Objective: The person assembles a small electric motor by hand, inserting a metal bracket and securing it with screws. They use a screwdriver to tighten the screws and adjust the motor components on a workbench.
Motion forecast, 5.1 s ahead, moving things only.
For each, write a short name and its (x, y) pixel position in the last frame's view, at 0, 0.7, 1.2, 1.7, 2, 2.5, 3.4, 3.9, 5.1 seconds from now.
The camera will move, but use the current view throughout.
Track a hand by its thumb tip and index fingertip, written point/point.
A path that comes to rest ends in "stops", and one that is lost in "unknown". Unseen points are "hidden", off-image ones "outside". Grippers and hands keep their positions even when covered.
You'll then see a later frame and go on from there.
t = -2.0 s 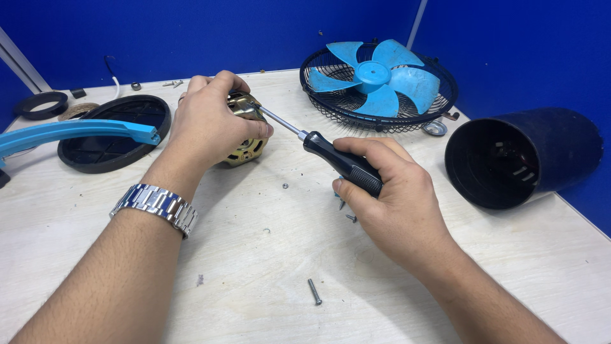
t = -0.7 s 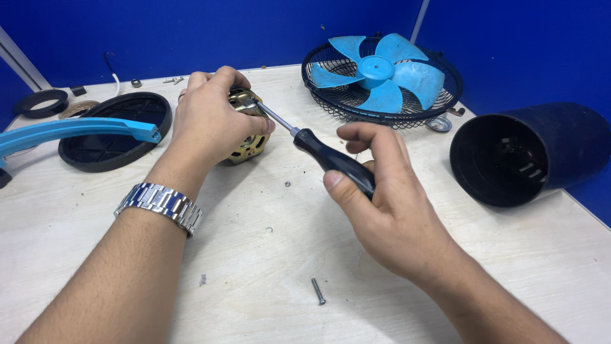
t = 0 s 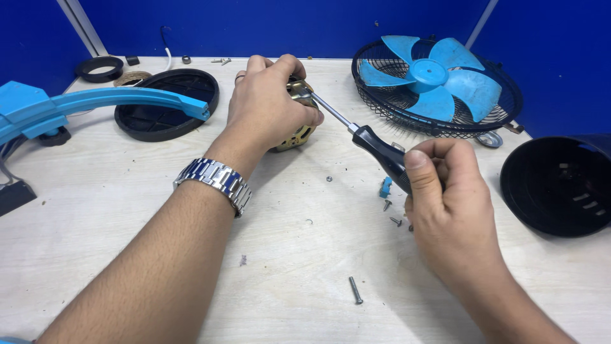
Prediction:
black-handled screwdriver: (369, 141) (386, 141) (382, 139) (379, 137) (375, 139) (363, 144) (363, 142) (365, 149) (358, 149)
right hand: (402, 165)/(410, 162) (419, 178)/(430, 157) (412, 178)/(421, 166) (402, 176)/(415, 155) (392, 182)/(410, 160) (379, 174)/(379, 164) (370, 160)/(375, 167) (376, 194)/(390, 163) (366, 172)/(368, 162)

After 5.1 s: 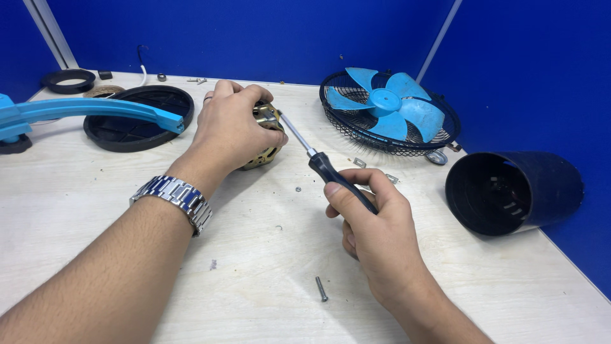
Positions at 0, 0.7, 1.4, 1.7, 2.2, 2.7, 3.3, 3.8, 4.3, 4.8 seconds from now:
brass-colored electric motor: (262, 134) (252, 131) (249, 129) (251, 128) (250, 130) (250, 130) (244, 131) (244, 122) (231, 93) (231, 93)
black-handled screwdriver: (324, 167) (305, 204) (322, 210) stops
silver bolt with nut: (375, 221) (375, 221) hidden hidden hidden hidden (385, 175) (388, 167) (375, 165) (367, 168)
left hand: (287, 142)/(268, 102) (286, 126)/(261, 95) (253, 98)/(236, 92) (254, 100)/(235, 91) (255, 105)/(232, 91) (254, 104)/(234, 92) (239, 95)/(239, 94) (233, 84)/(239, 93) (196, 61)/(215, 66) (199, 66)/(190, 92)
right hand: (329, 188)/(333, 179) (303, 244)/(308, 213) (377, 203)/(371, 191) (344, 273)/(374, 203) (377, 218)/(381, 210) (373, 214)/(376, 215) (387, 168)/(370, 158) (396, 153)/(388, 157) (389, 156)/(383, 168) (369, 168)/(363, 164)

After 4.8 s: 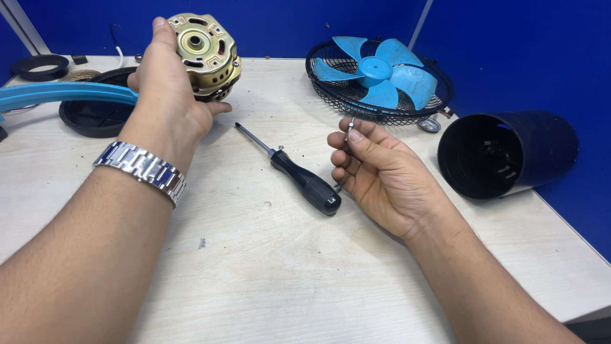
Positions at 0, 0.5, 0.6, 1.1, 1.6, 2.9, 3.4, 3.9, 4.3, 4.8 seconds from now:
brass-colored electric motor: (202, 57) (235, 91) (237, 92) (243, 93) (223, 106) stops
silver bolt with nut: (349, 129) (350, 128) (352, 129) (349, 136) hidden (329, 121) (338, 119) stops
left hand: (162, 26)/(159, 59) (232, 66)/(195, 69) (239, 68)/(196, 69) (248, 72)/(204, 65) (339, 108)/(338, 108) (314, 97)/(322, 116) (326, 108)/(326, 107) (339, 121)/(333, 117) (342, 118)/(337, 112) (338, 115)/(335, 110)
right hand: (351, 129)/(345, 126) (353, 129)/(345, 124) (353, 130)/(345, 125) (354, 133)/(336, 128) (344, 99)/(334, 92) (335, 126)/(337, 122) (338, 122)/(340, 121) stops

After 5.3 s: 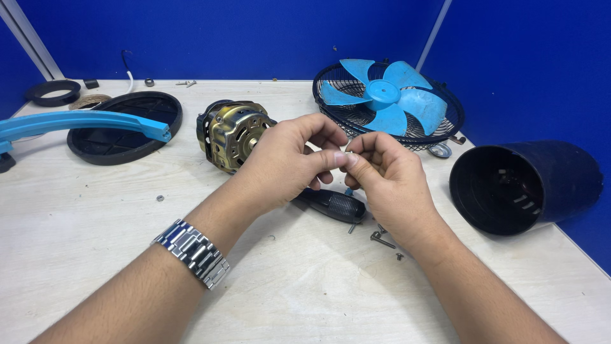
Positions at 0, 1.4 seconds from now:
silver bolt with nut: (346, 153) (333, 153)
left hand: (347, 147)/(344, 144) (325, 134)/(330, 152)

